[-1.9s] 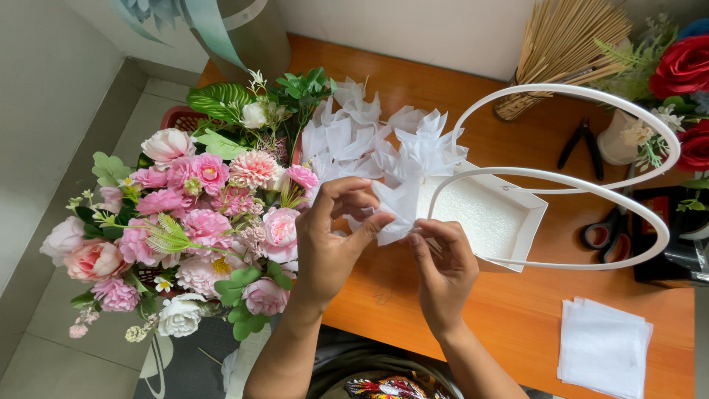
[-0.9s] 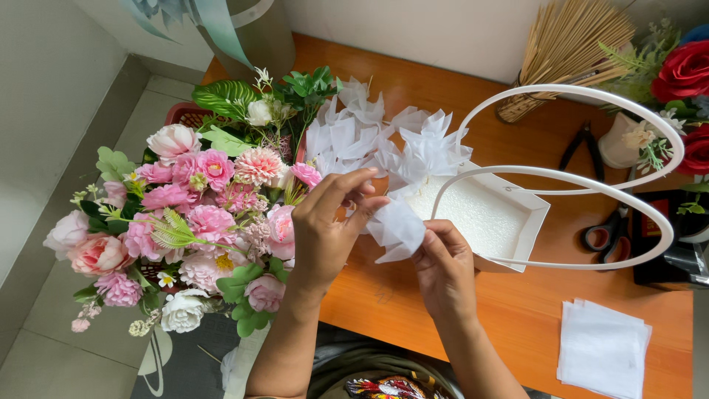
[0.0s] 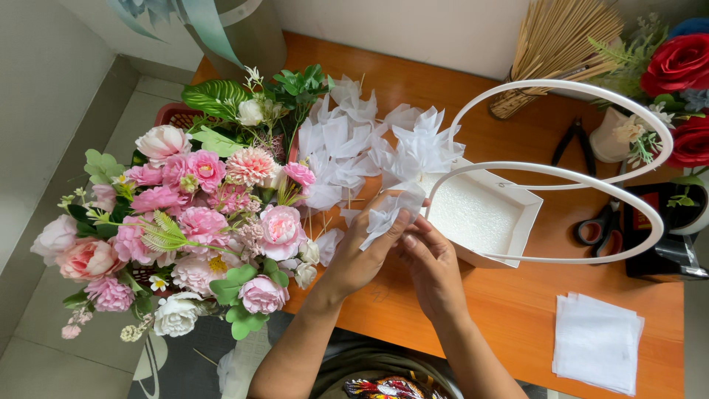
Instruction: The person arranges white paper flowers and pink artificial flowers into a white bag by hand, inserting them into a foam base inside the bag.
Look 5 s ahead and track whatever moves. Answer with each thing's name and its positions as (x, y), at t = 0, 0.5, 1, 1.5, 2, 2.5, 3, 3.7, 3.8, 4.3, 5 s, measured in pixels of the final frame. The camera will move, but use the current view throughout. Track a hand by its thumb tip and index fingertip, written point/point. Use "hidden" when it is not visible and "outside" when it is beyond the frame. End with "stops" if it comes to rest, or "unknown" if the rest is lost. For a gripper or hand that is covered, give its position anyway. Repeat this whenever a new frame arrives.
white paper flower on a stick: (390, 215) (388, 220) (368, 223) (396, 225) (381, 214) (362, 201) (386, 194) (401, 180) (402, 178) (412, 183) (403, 177)
left hand: (409, 208)/(424, 198) (424, 233)/(418, 200) (390, 196)/(410, 220) (406, 259)/(368, 164) (393, 234)/(389, 227) (389, 218)/(385, 204) (391, 200)/(378, 202) (405, 192)/(398, 196) (407, 191)/(398, 196) (410, 196)/(406, 194) (409, 190)/(392, 196)
right hand: (405, 235)/(402, 215) (398, 237)/(397, 235) (386, 239)/(387, 238) (403, 238)/(405, 237) (405, 249)/(398, 234) (455, 224)/(449, 214) (449, 179)/(410, 182) (443, 187)/(421, 185) (445, 187)/(425, 184) (438, 197)/(424, 192) (427, 196)/(423, 196)

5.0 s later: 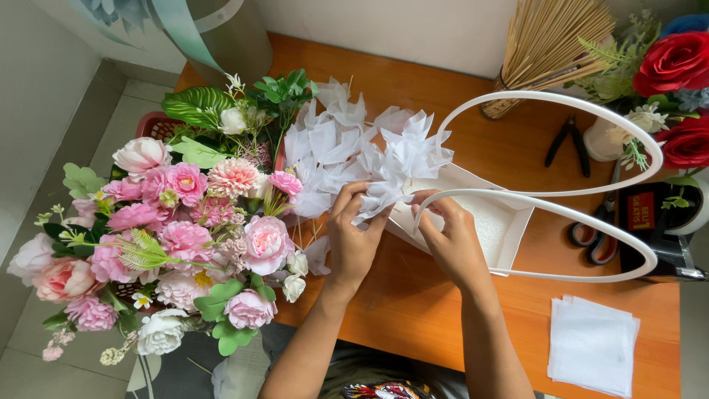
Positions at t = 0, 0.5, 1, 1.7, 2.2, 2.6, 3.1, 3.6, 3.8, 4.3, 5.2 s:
white gift bag with loop handles: (465, 219) (465, 219) (465, 219) (465, 219) (465, 219) (465, 219) (465, 219) (454, 222) (449, 224) (453, 229) (452, 230)
white paper flower on a stick: (383, 194) (395, 196) (399, 197) (389, 193) (370, 195) (437, 138) stops
left hand: (396, 200)/(378, 207) (385, 214)/(380, 213) (386, 219)/(385, 210) (385, 210)/(376, 195) (366, 234)/(357, 188) (308, 224)/(314, 231) (400, 278)/(407, 270) (416, 282)/(411, 251) (408, 267)/(407, 237) (401, 229)/(410, 208) (396, 245)/(418, 243)
right hand: (414, 206)/(410, 205) (410, 206)/(406, 206) (411, 210)/(408, 206) (415, 209)/(410, 202) (423, 207)/(377, 201) (447, 215)/(442, 212) outside/(654, 284) (549, 204)/(517, 197) (545, 228)/(515, 225) (502, 262)/(498, 271) (500, 197)/(487, 160)

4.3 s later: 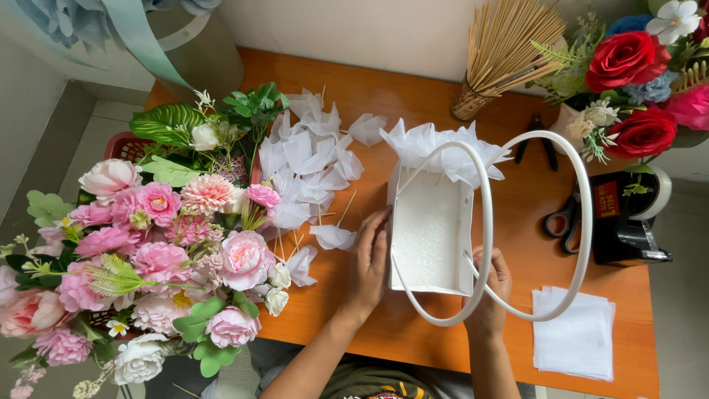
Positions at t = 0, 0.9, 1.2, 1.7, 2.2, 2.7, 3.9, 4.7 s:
white paper flower on a stick: (332, 236) (332, 236) (332, 236) (332, 236) (348, 213) (371, 214) (394, 186) (372, 163)
left hand: (381, 233)/(389, 212) (376, 249)/(398, 246) (335, 244)/(356, 223) (336, 265)/(341, 219) (338, 216)/(340, 213) (364, 198)/(366, 208) (400, 200)/(375, 167) (390, 189)/(361, 171)
right hand: (481, 258)/(478, 268) (473, 195)/(459, 161) (500, 205)/(482, 187) (527, 241)/(515, 225) (519, 220)/(503, 214) (418, 228)/(407, 205) (410, 219)/(405, 210) (411, 205)/(408, 191)

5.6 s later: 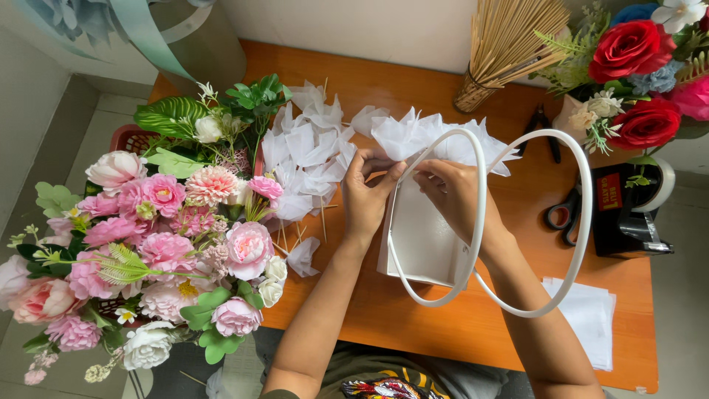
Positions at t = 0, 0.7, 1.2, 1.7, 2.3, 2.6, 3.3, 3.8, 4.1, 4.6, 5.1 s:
white paper flower on a stick: (399, 136) (400, 139) (403, 138) (406, 138) (400, 144) (397, 151) stops
white paper flower on a stick: hidden hidden hidden hidden hidden hidden hidden hidden (311, 183) (316, 178) (341, 157)
left hand: (406, 163)/(388, 160) (403, 170)/(388, 155) (405, 171)/(389, 152) (404, 173)/(394, 155) (391, 170)/(375, 136) (378, 177)/(383, 178) (285, 210)/(289, 214) (216, 224)/(210, 234) (207, 229)/(207, 245) (221, 228)/(224, 243) (308, 208)/(310, 199)
right hand: (423, 180)/(415, 173) (407, 173)/(405, 169) (413, 176)/(413, 174) (413, 176)/(416, 175) (407, 178)/(413, 176) (408, 178)/(412, 176) (492, 215)/(480, 207) (371, 372)/(360, 373) (315, 246)/(310, 241) (329, 214)/(333, 201) (338, 216)/(333, 197)

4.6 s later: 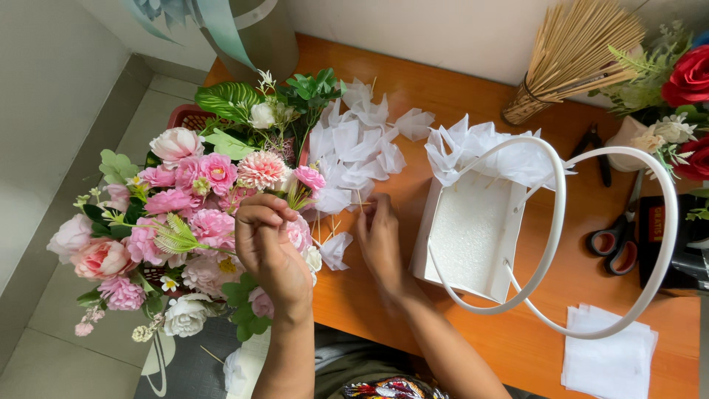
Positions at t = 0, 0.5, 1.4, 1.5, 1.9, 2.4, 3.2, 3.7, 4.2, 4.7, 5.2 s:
white paper flower on a stick: (357, 175) (393, 156) (379, 170) (381, 170) (357, 165) (381, 171) (410, 161) (420, 167) (424, 167) (428, 166) (429, 172)
left hand: (273, 212)/(275, 227) (356, 202)/(359, 194) (367, 183)/(355, 183) (370, 194)/(357, 185) (358, 182)/(347, 179) (387, 213)/(380, 204) (432, 181)/(432, 171) (430, 186)/(425, 182) (435, 185)/(428, 184) (436, 196)/(420, 180) (434, 178)/(431, 164)
right hand: (365, 212)/(370, 200) (382, 214)/(379, 195) (376, 237)/(372, 222) (377, 236)/(372, 221) (370, 242)/(367, 227) (380, 240)/(379, 217) (560, 323)/(547, 316) (502, 218)/(493, 213) (455, 195)/(458, 193) (456, 191)/(457, 194) (458, 199)/(458, 199)

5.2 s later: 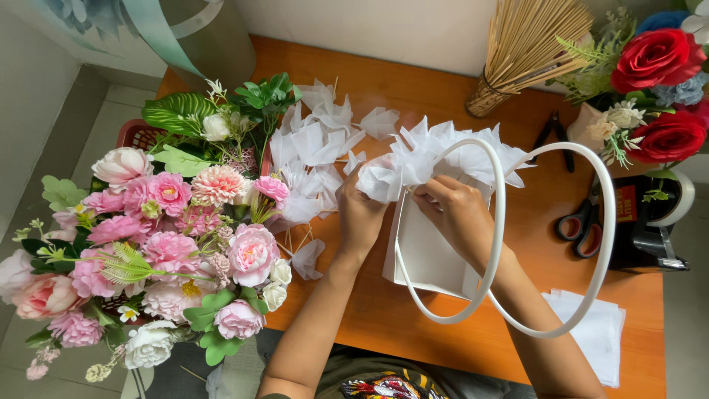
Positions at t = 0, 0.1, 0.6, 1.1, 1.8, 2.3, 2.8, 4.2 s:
white paper flower on a stick: (390, 175) (391, 176) (398, 182) (402, 187) (405, 195) (400, 186) (396, 196) (394, 202)
left hand: (395, 182)/(391, 168) (394, 181)/(392, 170) (399, 185)/(393, 172) (396, 182)/(394, 170) (387, 192)/(382, 156) (417, 203)/(392, 153) (342, 176)/(345, 162) (308, 254)/(321, 246)
right hand: (422, 200)/(422, 200) (421, 199)/(423, 196) (424, 199)/(425, 195) (423, 196)/(418, 193) (428, 210)/(426, 198) (422, 207)/(423, 197) (419, 207)/(418, 197) (533, 309)/(543, 284)

